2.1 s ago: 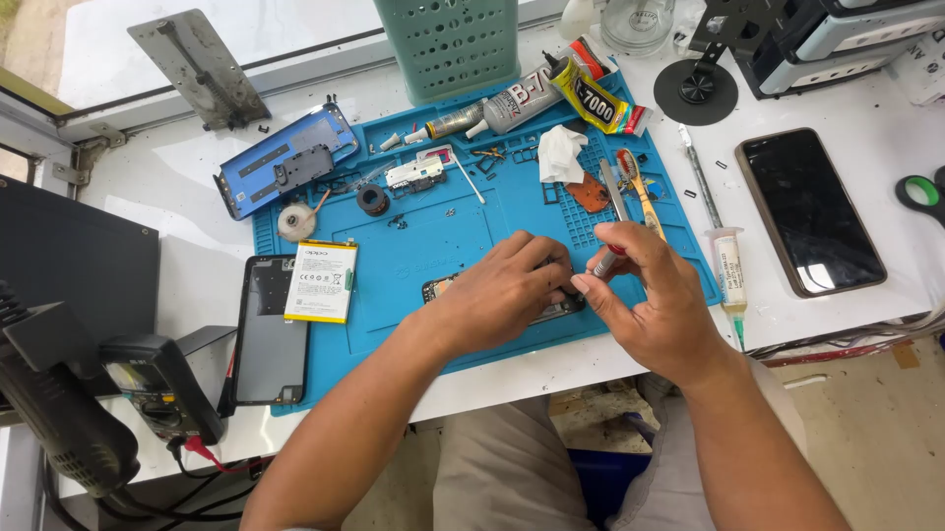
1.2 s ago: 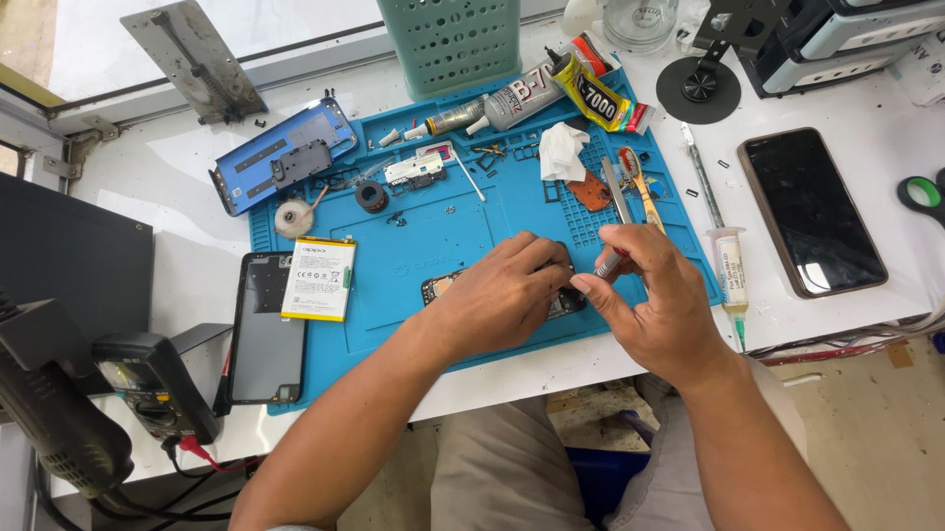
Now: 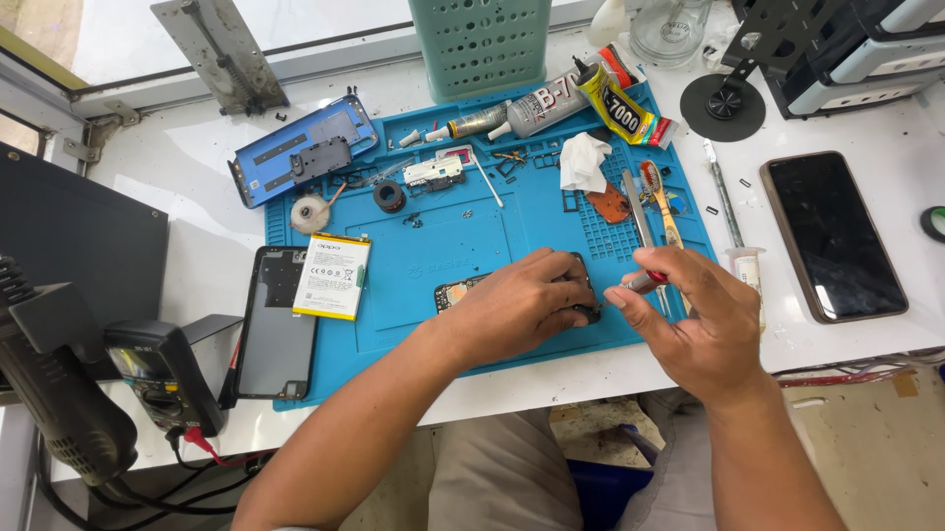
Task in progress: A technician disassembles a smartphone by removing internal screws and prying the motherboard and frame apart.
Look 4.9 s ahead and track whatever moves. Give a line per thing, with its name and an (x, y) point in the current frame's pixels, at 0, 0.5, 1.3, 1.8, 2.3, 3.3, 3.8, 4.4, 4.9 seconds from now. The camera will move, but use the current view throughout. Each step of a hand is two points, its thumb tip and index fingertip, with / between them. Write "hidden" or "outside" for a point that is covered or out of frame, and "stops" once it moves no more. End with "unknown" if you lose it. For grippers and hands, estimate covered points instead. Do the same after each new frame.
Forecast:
silver precision screwdriver with red cap: (638, 282) (623, 297) (615, 288) (622, 284) (630, 280) (627, 283) (628, 282) (634, 275) (635, 276)
left hand: (586, 323)/(585, 306) (585, 321)/(585, 307) (586, 320)/(585, 306) (585, 321)/(586, 305) (583, 320)/(594, 289) (584, 322)/(585, 308) stops
right hand: (615, 292)/(638, 253) (605, 302)/(612, 273) (595, 303)/(608, 257) (602, 302)/(620, 254) (614, 298)/(630, 253) (602, 306)/(625, 256) (609, 297)/(629, 249) (618, 296)/(642, 236) (621, 293)/(650, 234)

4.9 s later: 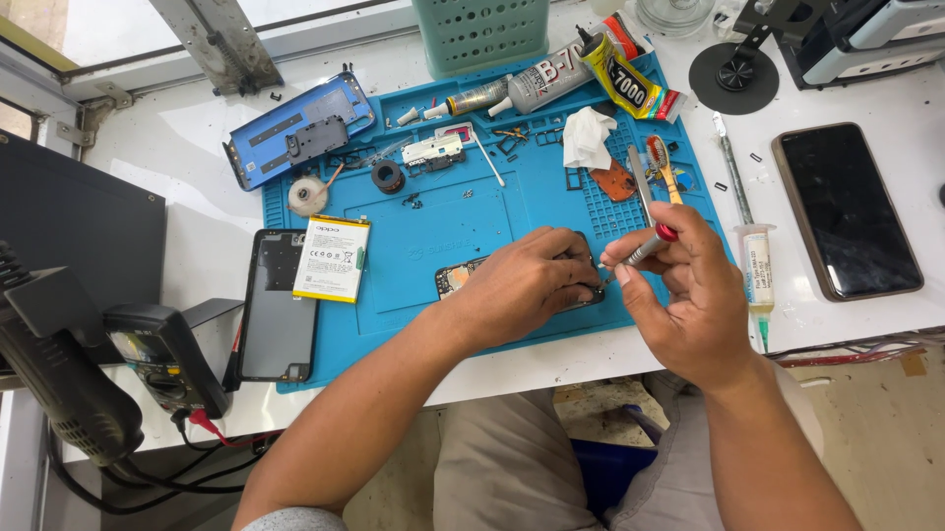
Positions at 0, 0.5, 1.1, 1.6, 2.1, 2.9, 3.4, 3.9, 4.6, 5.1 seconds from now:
silver precision screwdriver with red cap: (641, 254) (648, 252) (634, 258) (623, 267) (610, 277) (612, 273) (614, 265) (602, 280) (603, 275) (610, 275)
left hand: (587, 294)/(590, 286) (589, 296)/(591, 285) (570, 256)/(575, 249) (488, 185)/(494, 183) (459, 190)/(462, 183) (424, 153)/(562, 174) (530, 206)/(601, 245) (587, 276)/(607, 255) (579, 295)/(606, 264) (583, 298)/(606, 267)
right hand: (625, 271)/(657, 209) (627, 273)/(667, 208) (617, 279)/(652, 213) (603, 285)/(629, 226) (595, 289)/(599, 247) (592, 292)/(609, 238) (594, 282)/(612, 229) (589, 291)/(589, 261) (591, 288)/(593, 240) (599, 288)/(612, 239)

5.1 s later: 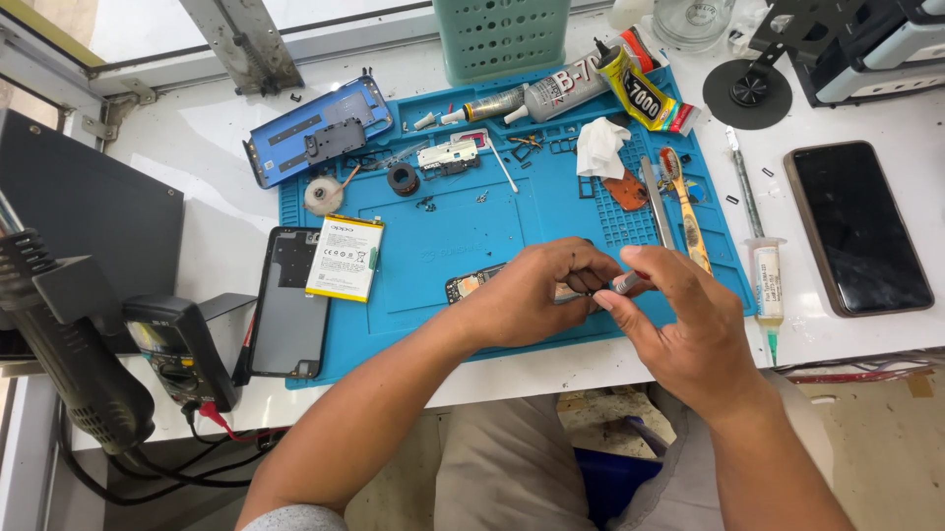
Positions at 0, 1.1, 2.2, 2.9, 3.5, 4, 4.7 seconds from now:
silver precision screwdriver with red cap: (623, 283) (630, 289) (617, 291) (629, 282) (603, 295) (605, 287) (616, 282)
left hand: (595, 305)/(619, 275) (595, 308)/(606, 304) (588, 304)/(609, 298) (587, 305)/(606, 292) stops
right hand: (611, 296)/(626, 248) (609, 298)/(623, 262) (604, 305)/(616, 270) (607, 296)/(627, 252) (596, 305)/(597, 274) (586, 299)/(601, 255) (600, 295)/(614, 255)

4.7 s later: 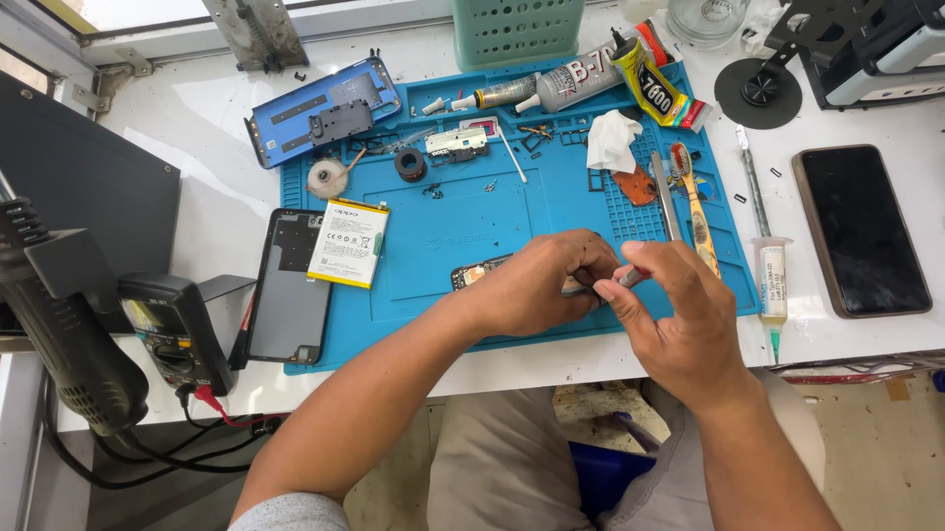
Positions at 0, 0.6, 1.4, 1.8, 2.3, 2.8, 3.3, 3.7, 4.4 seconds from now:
silver precision screwdriver with red cap: (626, 276) (622, 277) (624, 279) (626, 283) (604, 289) (622, 283) (632, 280) stops
right hand: (608, 288)/(625, 248) (603, 295)/(627, 248) (605, 293)/(626, 249) (603, 302)/(626, 250) (602, 302)/(597, 276) (607, 290)/(620, 251) (607, 298)/(634, 244) (610, 297)/(621, 258) (615, 301)/(620, 262)

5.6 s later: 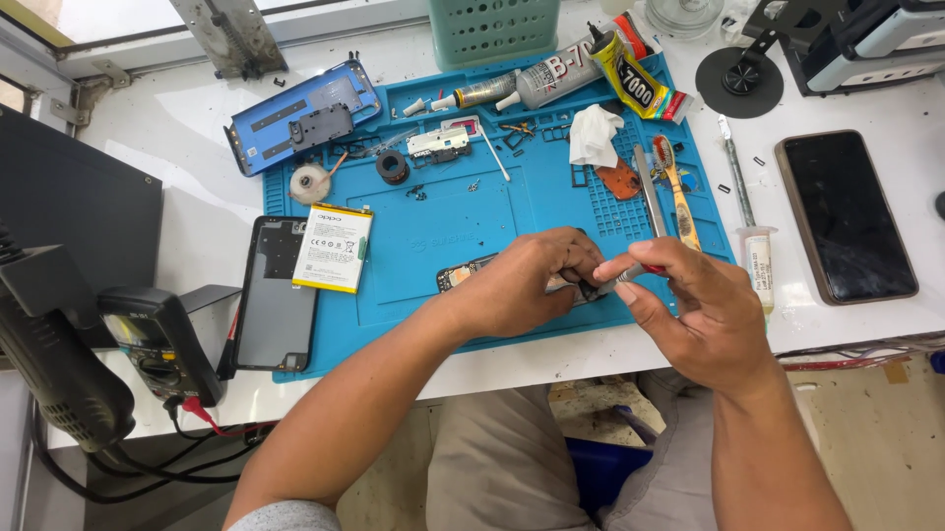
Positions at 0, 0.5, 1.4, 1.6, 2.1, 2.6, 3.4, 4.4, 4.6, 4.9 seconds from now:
right hand: (619, 291)/(628, 248) (602, 298)/(622, 243) (609, 291)/(636, 231) (611, 290)/(638, 229) (613, 288)/(641, 228) (614, 287)/(643, 227) (605, 293)/(624, 247) (599, 295)/(620, 246) (601, 294)/(614, 252) (592, 299)/(619, 245)

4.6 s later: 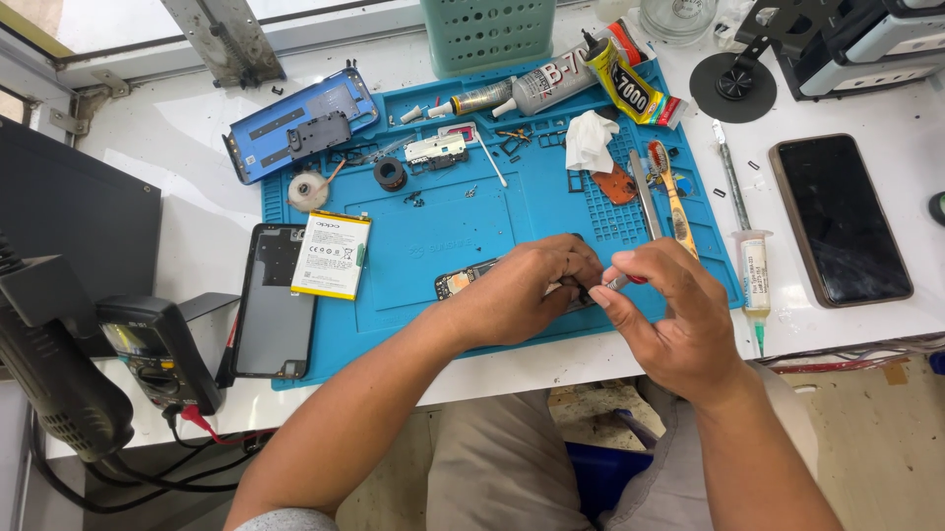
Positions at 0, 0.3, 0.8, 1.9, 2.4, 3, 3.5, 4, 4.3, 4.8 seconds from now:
silver precision screwdriver with red cap: (616, 280) (618, 279) (628, 278) (625, 276) (636, 271) (638, 268) (640, 267) (650, 262) (671, 258) (668, 249)
left hand: (575, 290)/(597, 292) (575, 288)/(594, 291) (577, 291)/(596, 294) (580, 303)/(597, 293) (577, 303)/(596, 298) (574, 292)/(597, 292) (580, 297)/(597, 296) (583, 298)/(597, 295) (576, 282)/(589, 284) (576, 260)/(581, 256)
right hand: (598, 297)/(610, 256) (589, 303)/(615, 248) (601, 298)/(621, 254) (597, 302)/(623, 247) (613, 291)/(636, 243) (619, 289)/(642, 237) (618, 287)/(650, 229) (626, 283)/(672, 224) (649, 266)/(709, 222) (648, 253)/(702, 217)

